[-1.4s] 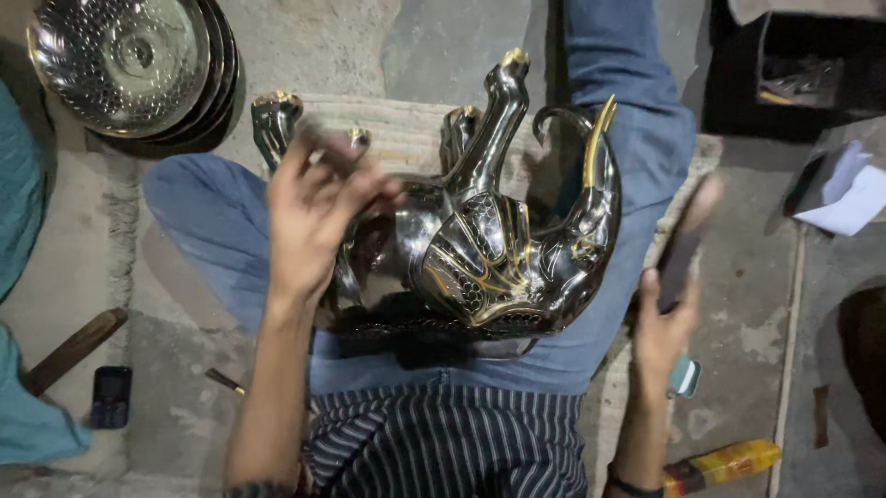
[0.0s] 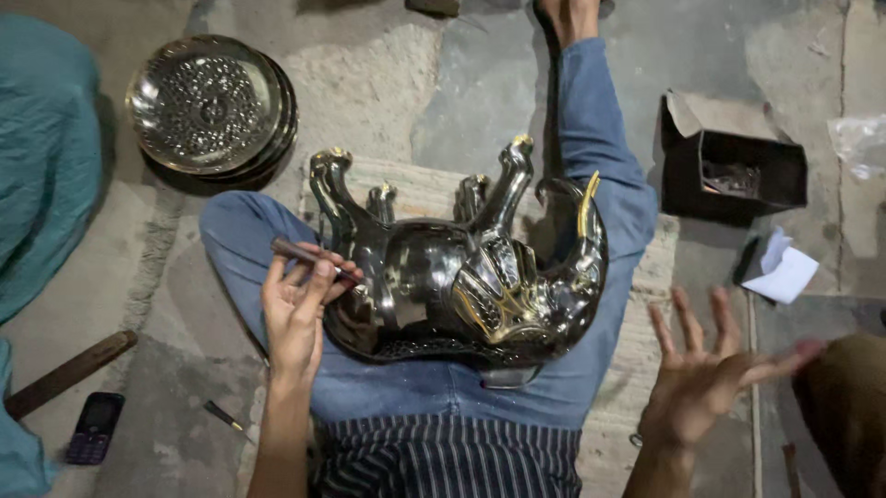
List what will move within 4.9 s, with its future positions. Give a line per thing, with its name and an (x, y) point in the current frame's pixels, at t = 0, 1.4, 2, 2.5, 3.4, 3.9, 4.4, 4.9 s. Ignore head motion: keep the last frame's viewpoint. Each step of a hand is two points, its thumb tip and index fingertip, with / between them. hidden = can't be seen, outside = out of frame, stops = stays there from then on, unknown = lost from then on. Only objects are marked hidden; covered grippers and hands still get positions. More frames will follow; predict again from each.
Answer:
shiny metal elephant statue: (457, 284) (456, 283) (452, 287) (476, 318) (495, 322) (495, 324) (486, 329) (492, 318)
small metal chisel: (316, 260) (304, 246) (276, 248) (319, 210) (391, 203) (401, 200) (371, 195) (367, 227)
left hand: (324, 263)/(318, 251) (331, 220)/(307, 226) (317, 218)/(297, 249) (350, 182)/(338, 199) (430, 164)/(427, 183) (446, 160)/(438, 177) (409, 148)/(390, 161) (385, 240)/(376, 211)
right hand: (733, 348)/(805, 350) (584, 188)/(598, 188) (558, 194)/(568, 201) (630, 299)/(630, 276) (658, 366)/(659, 331) (653, 374)/(652, 349) (829, 415)/(783, 335) (786, 374)/(829, 347)

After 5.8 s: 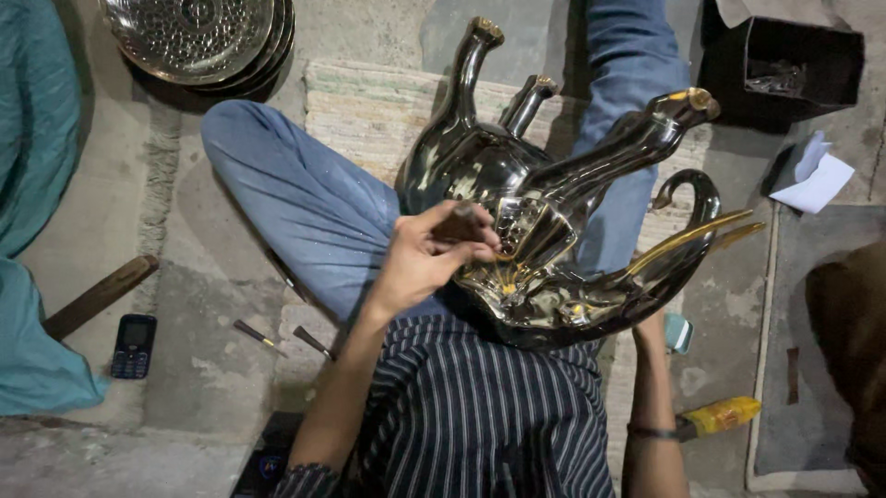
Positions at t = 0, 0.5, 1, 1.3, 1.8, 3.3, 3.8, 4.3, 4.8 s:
small metal chisel: (471, 224) (497, 223) (498, 220) (497, 225) (483, 222) (438, 254) (438, 236) (498, 230) (504, 235)
flat wooden mallet stick: hidden hidden (569, 129) (523, 145) (507, 133) (363, 215) (397, 185) (576, 181) (517, 224)
left hand: (483, 243)/(488, 216) (492, 241)/(506, 211) (484, 237)/(499, 208) (481, 242)/(494, 206) (476, 239)/(485, 221) (465, 260)/(454, 256) (463, 242)/(460, 226) (488, 253)/(505, 216) (495, 250)/(509, 236)
right hand: (618, 245)/(636, 212) (718, 288)/(742, 282) (572, 204)/(597, 136) (562, 219)/(569, 135) (549, 201)/(538, 121) (490, 196)/(379, 201) (511, 210)/(446, 147) (585, 271)/(629, 191) (585, 252)/(576, 209)

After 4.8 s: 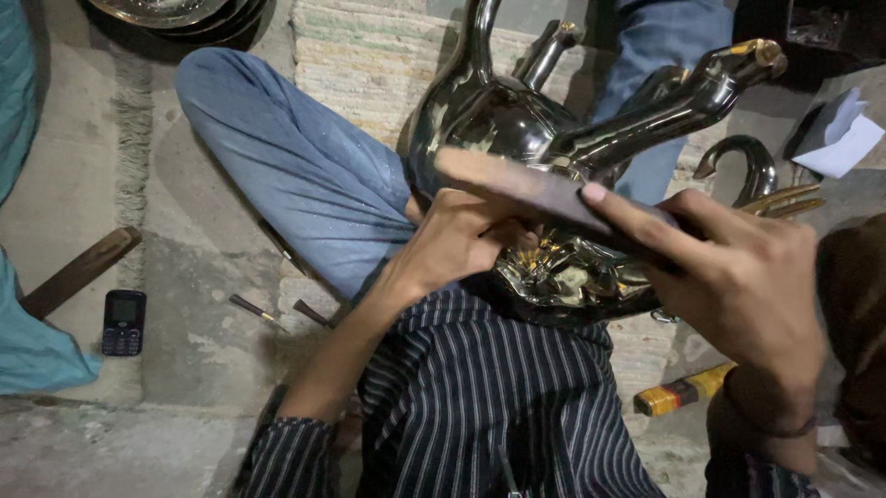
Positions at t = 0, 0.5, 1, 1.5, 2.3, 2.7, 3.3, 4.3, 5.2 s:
small metal chisel: (533, 211) (539, 216) (545, 222) (507, 210) (539, 221) (501, 211) (491, 203) (559, 212) (527, 212)
flat wooden mallet stick: (554, 201) (579, 202) (600, 170) (561, 172) (571, 150) (573, 181) (673, 127) (625, 152) (551, 171)
left hand: (522, 228)/(540, 212) (518, 230)/(563, 221) (511, 223)/(542, 213) (505, 223)/(517, 200) (514, 228)/(533, 199) (501, 221)/(515, 199) (510, 216)/(511, 193) (526, 215)/(565, 194) (516, 220)/(535, 200)
right hand: (630, 233)/(627, 186) (632, 263)/(639, 188) (627, 237)/(647, 169) (626, 256)/(607, 177) (614, 231)/(598, 172) (626, 260)/(628, 180) (652, 225)/(735, 152) (648, 214)/(674, 153) (628, 208)/(602, 149)

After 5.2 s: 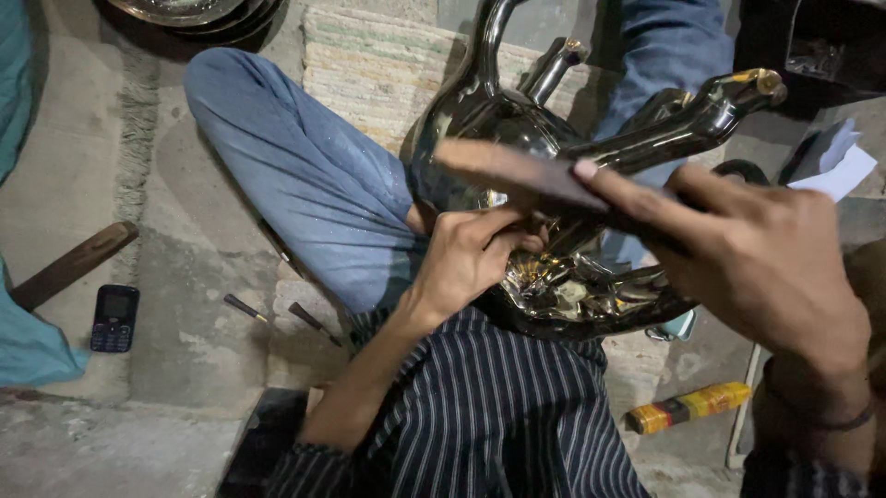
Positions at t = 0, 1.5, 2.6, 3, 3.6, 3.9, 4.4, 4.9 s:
small metal chisel: (530, 225) (483, 222) (567, 250) (582, 262) (566, 247) (558, 240) (551, 229) hidden
flat wooden mallet stick: (556, 187) (529, 196) (673, 228) (673, 252) (613, 240) (582, 212) (620, 187) (560, 226)
left hand: (519, 233)/(538, 214) (498, 232)/(505, 232) (537, 254)/(570, 238) (528, 263)/(585, 250) (520, 256)/(588, 243) (534, 254)/(562, 229) (524, 240)/(550, 213) (540, 257)/(557, 233)
right hand: (631, 227)/(608, 168) (626, 244)/(605, 181) (649, 280)/(680, 243) (644, 300)/(663, 254) (624, 296)/(656, 234) (647, 275)/(644, 199) (654, 257)/(679, 176) (659, 282)/(618, 220)

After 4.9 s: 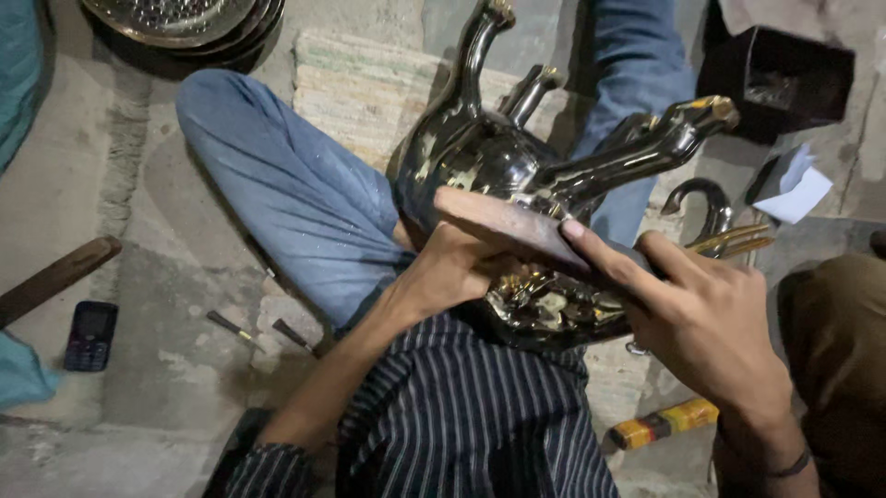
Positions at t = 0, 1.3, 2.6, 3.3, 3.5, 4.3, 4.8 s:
small metal chisel: hidden (435, 207) (497, 235) (475, 251) (437, 228) (401, 201) (397, 194)
flat wooden mallet stick: (540, 238) (815, 226) (581, 182) (514, 217) (570, 196) (644, 246) hidden
left hand: (522, 268)/(537, 244) (451, 223)/(444, 211) (494, 246)/(509, 221) (482, 252)/(488, 242) (463, 238)/(453, 226) (423, 208)/(403, 191) (419, 202)/(399, 186)
right hand: (634, 291)/(593, 232) (674, 277)/(812, 277) (605, 244)/(643, 175) (624, 234)/(534, 206) (632, 258)/(621, 207) (626, 247)/(659, 221) (802, 247)/(805, 201)

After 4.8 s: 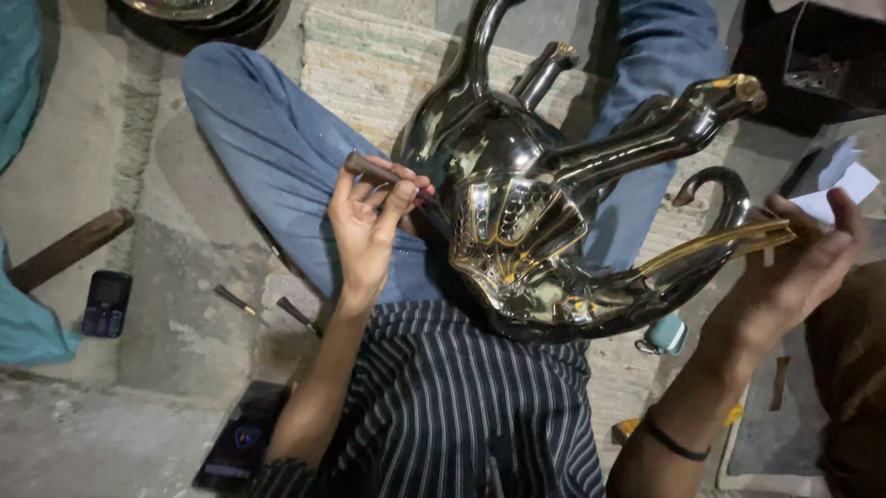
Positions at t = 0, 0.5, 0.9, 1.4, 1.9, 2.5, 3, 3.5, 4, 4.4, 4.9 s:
shiny metal elephant statue: (533, 214) (532, 210) (539, 214) (520, 211) (504, 218) (499, 226) (543, 215) stops
small metal chisel: (388, 176) (365, 170) (381, 169) (382, 152) (382, 155) (396, 145) (361, 147) (495, 148) (519, 159) hidden hidden
flat wooden mallet stick: hidden hidden hidden hidden hidden hidden hidden hidden hidden (582, 152) (523, 159)
left hand: (410, 184)/(391, 167) (388, 175)/(369, 158) (403, 176)/(386, 160) (406, 155)/(386, 140) (395, 147)/(377, 134) (412, 144)/(398, 131) (382, 152)/(363, 138) (524, 176)/(512, 139) (535, 173)/(530, 152) (528, 181)/(534, 166) (522, 194)/(508, 180)
right hand: (823, 249)/(834, 198) (775, 246)/(757, 193) (768, 249)/(751, 190) (715, 265)/(731, 195) (660, 363)/(714, 256) (636, 362)/(704, 272) (694, 213)/(698, 193) (618, 212)/(648, 197) (808, 277)/(811, 260) (652, 218)/(618, 162) (669, 215)/(564, 192)

